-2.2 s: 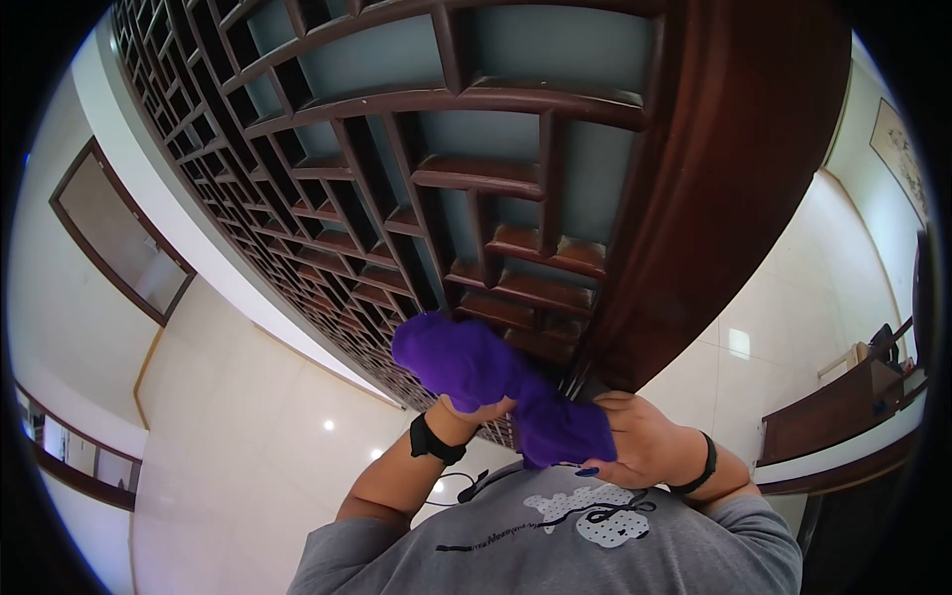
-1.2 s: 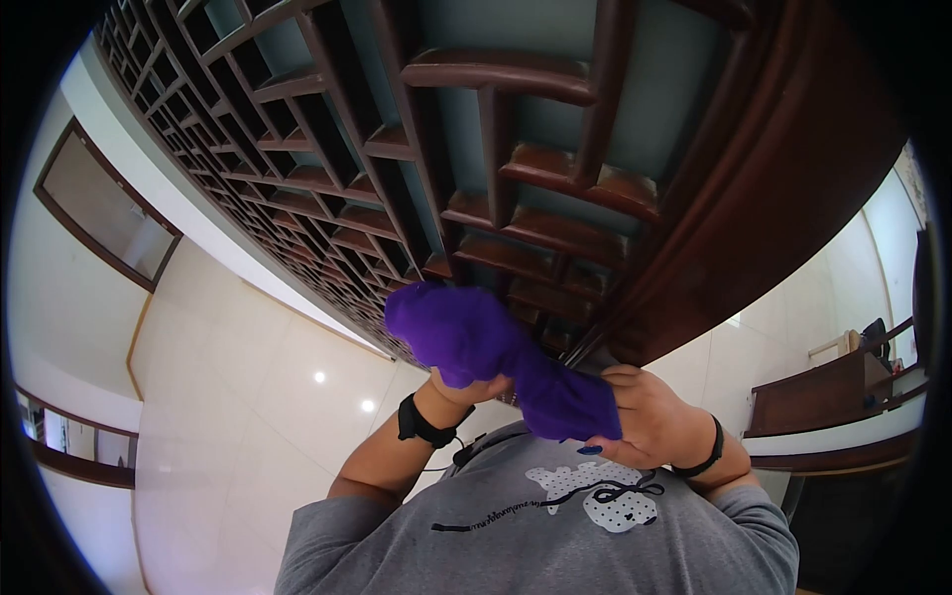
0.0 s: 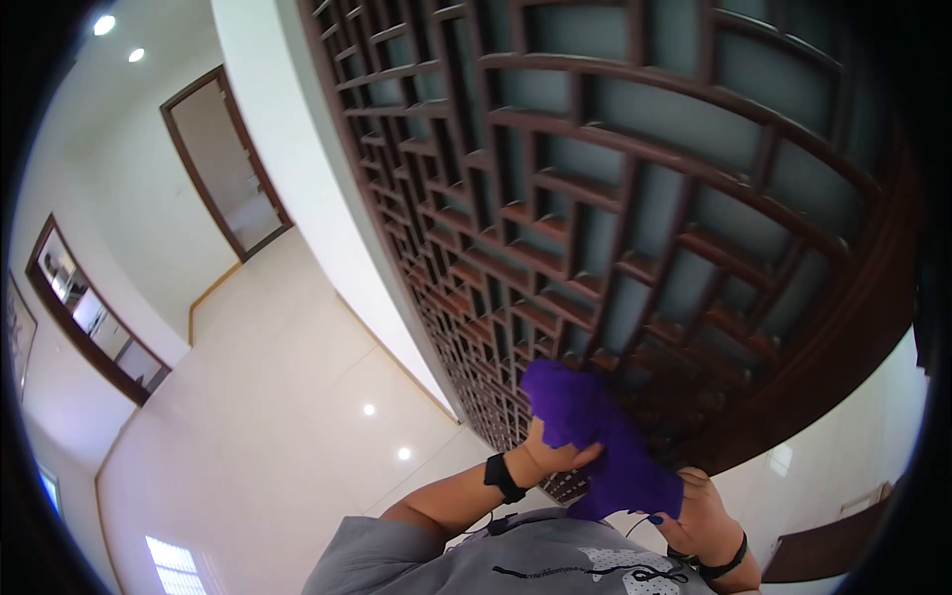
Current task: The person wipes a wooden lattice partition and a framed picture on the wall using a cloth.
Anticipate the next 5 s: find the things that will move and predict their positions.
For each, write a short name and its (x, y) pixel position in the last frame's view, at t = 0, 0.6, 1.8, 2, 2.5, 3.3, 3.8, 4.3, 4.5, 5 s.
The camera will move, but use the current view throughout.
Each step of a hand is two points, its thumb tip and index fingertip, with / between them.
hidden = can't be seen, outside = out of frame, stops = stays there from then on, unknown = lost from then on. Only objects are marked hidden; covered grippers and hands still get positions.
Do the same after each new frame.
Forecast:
purple cloth: (602, 434) (563, 425) (576, 401) (562, 407) (559, 407) (584, 443) (602, 441) (583, 454) (567, 435) (583, 443)
left hand: (594, 448)/(599, 407) (557, 449)/(566, 411) (584, 423)/(590, 388) (578, 426)/(589, 394) (568, 417)/(573, 385) (591, 472)/(613, 451) (605, 467)/(628, 445) (585, 467)/(602, 445) (562, 445)/(568, 424) (597, 461)/(606, 437)
right hand: (647, 520)/(645, 503) (644, 476)/(636, 447) (602, 495)/(590, 462) (596, 488)/(577, 462) (603, 498)/(590, 476) (609, 497)/(604, 489) (623, 506)/(625, 498) (626, 508)/(627, 501) (626, 511)/(629, 506) (622, 516)/(625, 509)

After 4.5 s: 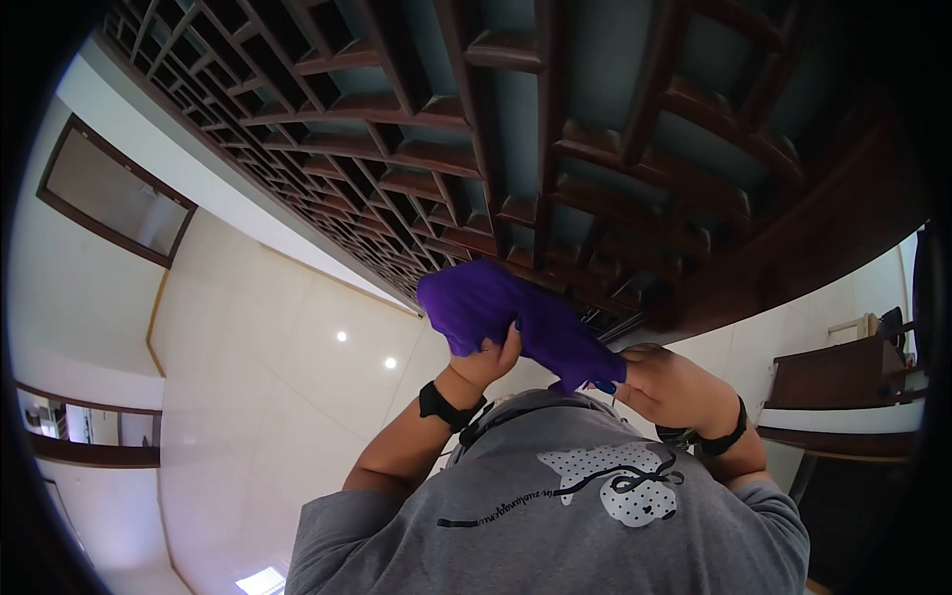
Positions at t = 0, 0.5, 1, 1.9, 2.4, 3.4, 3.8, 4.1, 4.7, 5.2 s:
purple cloth: (515, 315) (538, 319) (504, 314) (525, 327) (652, 293) (647, 330) (680, 337) (710, 349) (733, 343) (686, 337)
left hand: (515, 326)/(514, 299) (562, 334)/(563, 303) (485, 305)/(478, 278) (544, 358)/(549, 314) (625, 319)/(632, 275) (648, 346)/(655, 292) (723, 337)/(702, 263) (738, 330)/(720, 275) (740, 323)/(730, 277) (724, 333)/(693, 272)
right hand: (615, 394)/(616, 385) (612, 401)/(613, 390) (620, 388)/(622, 377) (641, 376)/(621, 358) (796, 384)/(805, 326) (767, 326)/(747, 301) (757, 330)/(750, 317) (762, 332)/(759, 327) (771, 299)/(776, 292) (729, 346)/(717, 310)

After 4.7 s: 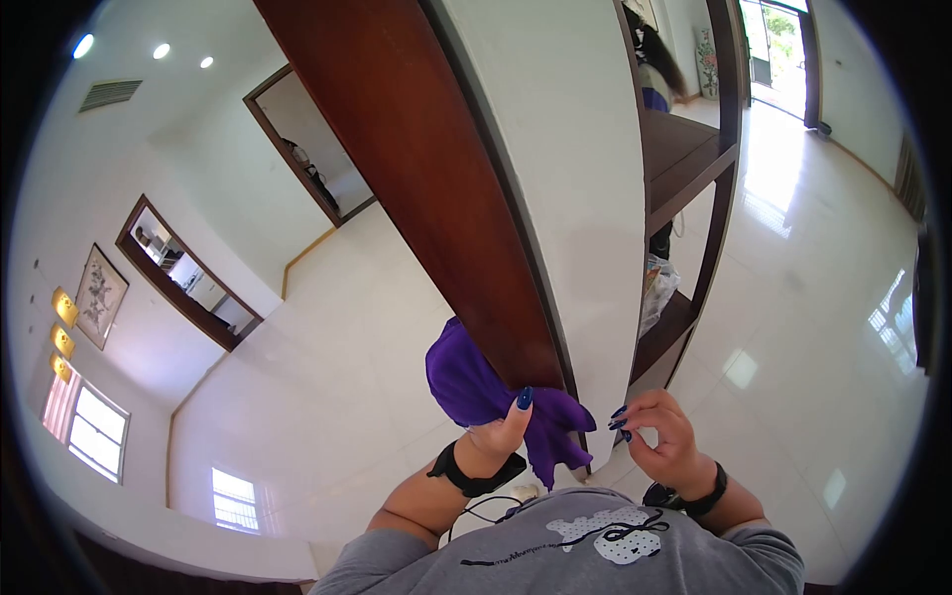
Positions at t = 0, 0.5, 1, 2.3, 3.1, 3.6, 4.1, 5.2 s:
purple cloth: (498, 399) (498, 392) (486, 387) (490, 395) (493, 391) (495, 380) (505, 420) outside
left hand: (522, 396)/(518, 355) (491, 385)/(501, 343) (492, 375)/(513, 336) (490, 388)/(516, 335) (500, 385)/(518, 346) (525, 377)/(537, 347) (539, 446)/(551, 415) outside
right hand: (634, 434)/(626, 422) (579, 454)/(586, 419) (567, 440)/(583, 415) (583, 427)/(587, 418) (577, 428)/(585, 419) (580, 421)/(586, 413) (572, 457)/(571, 444) outside

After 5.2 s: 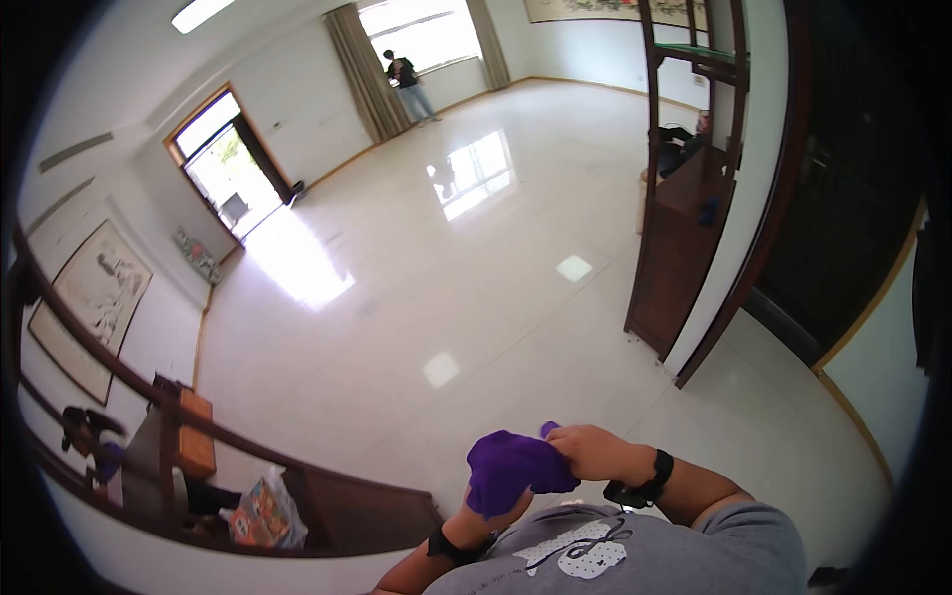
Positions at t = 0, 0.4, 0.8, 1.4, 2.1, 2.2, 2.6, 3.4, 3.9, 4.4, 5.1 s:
purple cloth: (515, 466) (509, 361) (508, 259) (608, 184) (651, 126) (654, 124) (662, 140) (643, 171) (637, 187) (604, 188) (529, 134)
left hand: (525, 481)/(538, 468) (507, 370)/(513, 355) (499, 257)/(505, 248) (598, 168)/(605, 160) (652, 120)/(656, 107) (653, 116)/(660, 101) (650, 139)/(665, 139) (648, 170)/(661, 175) (651, 180)/(658, 185) (606, 178)/(610, 183) (527, 135)/(528, 137)
right hand: (558, 466)/(544, 458) (571, 369)/(550, 363) (563, 276)/(548, 264) (640, 225)/(633, 217) (674, 159)/(675, 146) (678, 152)/(680, 140) (676, 149)/(675, 139) (652, 165)/(661, 167) (622, 199)/(633, 201) (590, 204)/(594, 208) (548, 132)/(549, 134)

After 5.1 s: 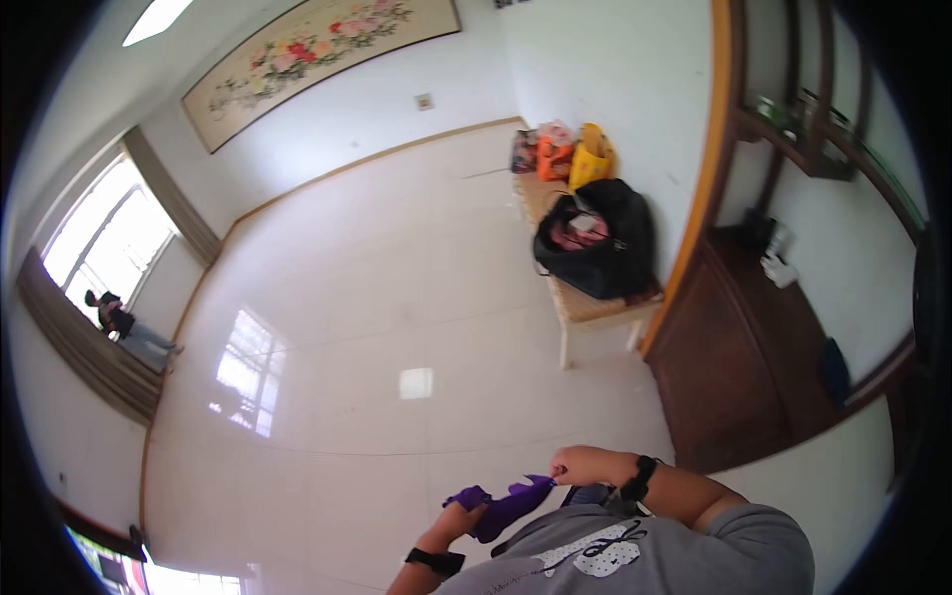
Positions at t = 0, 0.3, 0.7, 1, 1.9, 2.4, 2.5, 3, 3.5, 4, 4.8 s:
purple cloth: (501, 506) (484, 457) (473, 352) (467, 326) (346, 278) (347, 204) (356, 200) (359, 179) (384, 151) (394, 129) (400, 107)
left hand: (487, 503)/(485, 500) (461, 451)/(452, 465) (463, 348)/(462, 344) (452, 337)/(449, 344) (325, 292)/(329, 297) (333, 215)/(336, 219) (339, 211)/(342, 214) (342, 184)/(341, 190) (368, 155)/(369, 156) (379, 132)/(380, 133) (394, 101)/(394, 101)
right hand: (556, 480)/(554, 475) (533, 425)/(530, 422) (511, 336)/(509, 337) (495, 313)/(496, 313) (367, 249)/(368, 251) (368, 186)/(367, 188) (378, 187)/(378, 189) (375, 162)/(375, 164) (401, 145)/(401, 147) (405, 123)/(406, 124) (407, 112)/(409, 114)

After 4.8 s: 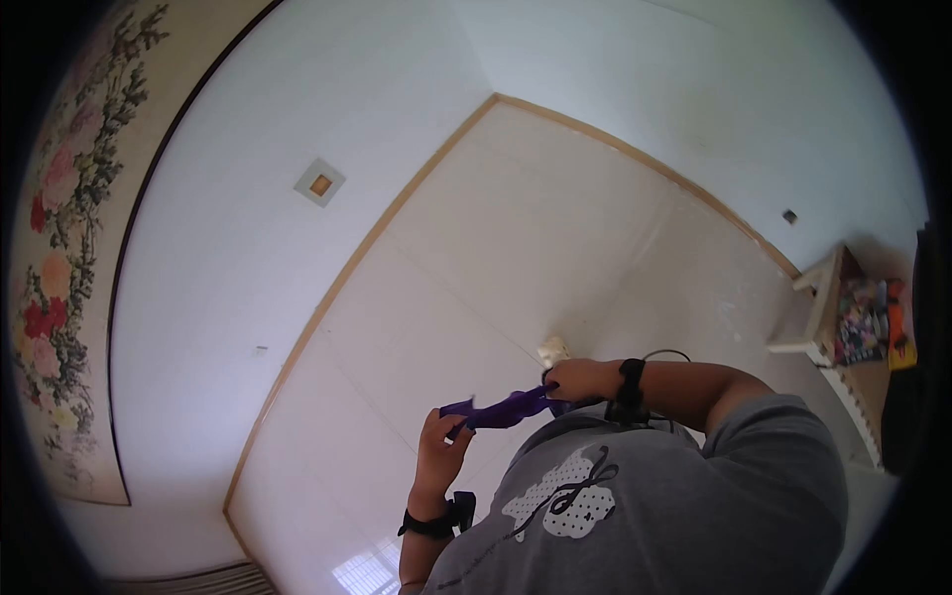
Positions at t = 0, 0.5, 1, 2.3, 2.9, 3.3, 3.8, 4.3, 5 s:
purple cloth: (503, 409) (364, 284) (281, 216) (199, 107) (190, 109) (183, 117) (179, 109) (215, 46) (209, 52)
left hand: (470, 426)/(468, 421) (344, 301)/(343, 292) (284, 218)/(289, 200) (204, 124)/(199, 117) (185, 128)/(178, 118) (184, 132)/(174, 124) (198, 111)/(172, 111) (236, 40)/(217, 34) (220, 55)/(208, 50)
right hand: (549, 399)/(552, 393) (371, 287)/(388, 293) (293, 209)/(302, 218) (213, 77)/(209, 80) (200, 72)/(208, 72) (194, 85)/(198, 80) (183, 88)/(190, 81) (221, 23)/(231, 16) (226, 35)/(224, 27)

